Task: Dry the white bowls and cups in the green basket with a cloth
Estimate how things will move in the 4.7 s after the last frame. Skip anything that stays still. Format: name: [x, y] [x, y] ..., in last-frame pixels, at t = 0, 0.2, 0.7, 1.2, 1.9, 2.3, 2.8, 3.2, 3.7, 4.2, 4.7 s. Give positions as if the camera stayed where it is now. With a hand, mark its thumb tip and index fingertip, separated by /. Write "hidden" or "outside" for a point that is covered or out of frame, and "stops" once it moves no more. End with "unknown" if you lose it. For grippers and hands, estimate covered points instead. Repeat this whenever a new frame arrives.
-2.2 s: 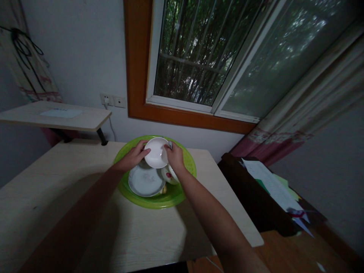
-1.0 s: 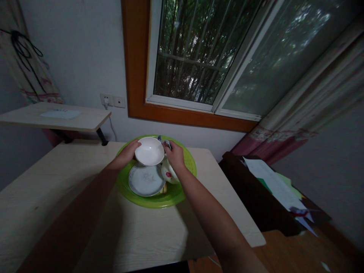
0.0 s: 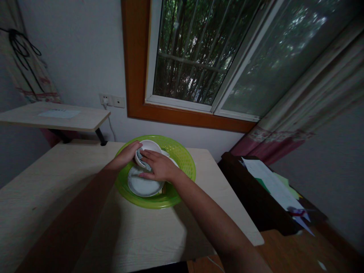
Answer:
gray-blue cloth: [143, 159] [143, 155] [148, 156] [142, 156] [143, 150] [147, 150] [147, 149] [142, 150] [147, 146] [143, 150] [149, 146]
right hand: [139, 178]/[138, 158] [140, 175]/[141, 154] [140, 168]/[151, 161] [140, 175]/[138, 154] [139, 178]/[137, 158] [143, 170]/[144, 152] [141, 165]/[151, 159] [139, 174]/[140, 161] [138, 176]/[140, 153] [139, 173]/[138, 157] [139, 174]/[139, 152]

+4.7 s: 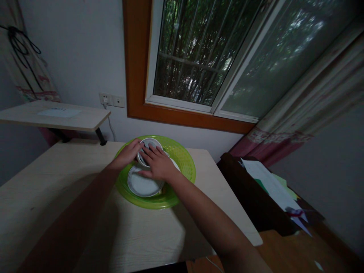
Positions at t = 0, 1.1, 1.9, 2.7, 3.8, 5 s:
white bowl with patterned outside: [150, 151] [150, 149] [148, 148] [142, 143] [149, 150] [157, 150]
gray-blue cloth: [149, 146] [144, 152] [143, 154] [155, 143] [165, 145] [154, 168]
left hand: [143, 144]/[144, 146] [142, 143]/[143, 144] [140, 142]/[141, 142] [134, 138]/[135, 140] [139, 142]/[142, 142] [150, 151]/[150, 140]
right hand: [138, 174]/[139, 152] [136, 176]/[139, 159] [141, 165]/[148, 161] [162, 145]/[160, 146] [160, 148]/[162, 143] [163, 147]/[162, 144]

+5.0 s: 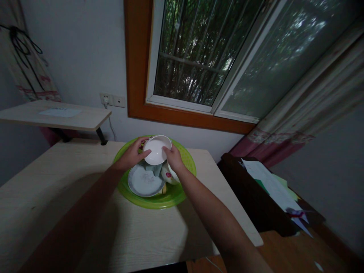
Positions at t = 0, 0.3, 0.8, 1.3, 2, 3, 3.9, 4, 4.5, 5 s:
white bowl with patterned outside: [157, 150] [155, 149] [151, 152] [155, 152] [151, 157] [152, 152] [156, 151] [154, 153] [151, 161] [156, 154]
gray-blue cloth: [155, 168] [158, 166] [159, 140] [158, 169] [152, 145] [154, 170] [157, 170] [166, 144] [153, 147] [168, 144]
left hand: [151, 151]/[150, 139] [147, 155]/[148, 143] [143, 154]/[147, 149] [149, 152]/[150, 150] [143, 151]/[150, 148] [143, 151]/[147, 144] [149, 156]/[151, 144] [145, 156]/[149, 144] [143, 157]/[151, 153] [149, 156]/[151, 145]
right hand: [163, 147]/[162, 144] [164, 146]/[162, 147] [164, 151]/[158, 142] [166, 145]/[163, 141] [162, 152]/[151, 143] [162, 149]/[160, 146] [166, 146]/[163, 144] [165, 147]/[161, 142] [161, 154]/[153, 145] [165, 146]/[163, 142]

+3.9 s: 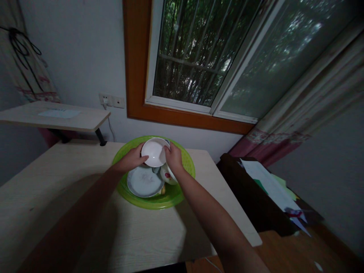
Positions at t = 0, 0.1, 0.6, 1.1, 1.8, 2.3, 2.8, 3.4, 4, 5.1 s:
white bowl with patterned outside: [155, 152] [154, 153] [150, 162] [155, 155] [151, 164] [153, 157] [151, 165] [154, 156] [149, 165] [150, 162]
gray-blue cloth: [156, 171] [165, 144] [153, 148] [167, 144] [152, 150] [163, 145] [155, 150] [165, 145] [152, 150] [153, 147]
left hand: [148, 157]/[150, 145] [144, 156]/[148, 145] [142, 158]/[150, 154] [148, 157]/[151, 146] [144, 158]/[150, 156] [144, 155]/[149, 149] [146, 156]/[151, 156] [148, 149]/[148, 150] [148, 154]/[148, 154] [148, 152]/[149, 155]
right hand: [165, 147]/[163, 145] [164, 148]/[160, 143] [161, 155]/[152, 146] [164, 146]/[162, 143] [160, 155]/[151, 147] [163, 148]/[159, 143] [159, 155]/[151, 149] [163, 148]/[160, 143] [158, 155]/[150, 148] [158, 153]/[154, 146]

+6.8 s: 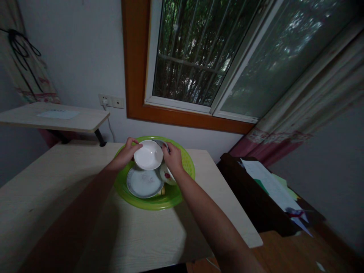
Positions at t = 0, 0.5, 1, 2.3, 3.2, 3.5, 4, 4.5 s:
white bowl with patterned outside: [148, 155] [147, 158] hidden [147, 154] [141, 143] [140, 146] [140, 150] [138, 145]
gray-blue cloth: [163, 145] [148, 149] [149, 151] [144, 161] [158, 156] [156, 165] [154, 167] [157, 162]
small white bowl: hidden hidden hidden [153, 156] [153, 156] [153, 156] [155, 155] [158, 151]
right hand: [163, 146]/[159, 146] [151, 156]/[150, 147] [143, 164]/[148, 158] [139, 172]/[148, 169] [166, 144]/[166, 151] [156, 153]/[156, 157] [155, 159]/[156, 162] [160, 151]/[160, 155]

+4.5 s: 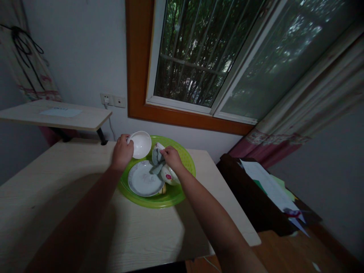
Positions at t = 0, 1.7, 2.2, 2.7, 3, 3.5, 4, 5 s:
white bowl with patterned outside: [139, 144] [146, 166] [146, 168] [145, 171] stops
gray-blue cloth: [157, 162] [162, 150] [153, 154] [148, 158] [143, 162] [165, 149] [151, 146] [147, 154]
small white bowl: [159, 150] [167, 140] [158, 144] [154, 145] [148, 147] [146, 146] [148, 151] [149, 152]
left hand: [131, 141]/[131, 137] [140, 158]/[142, 158] [143, 162]/[145, 160] [140, 142]/[143, 146] [142, 143]/[148, 145] [138, 142]/[141, 142] [143, 144]/[145, 143] [144, 145]/[147, 144]
right hand: [161, 151]/[160, 154] [170, 142]/[167, 145] [160, 148]/[157, 151] [153, 154]/[152, 156] [145, 164]/[145, 164] [177, 141]/[172, 146] [155, 149]/[152, 152] [143, 171]/[145, 154]

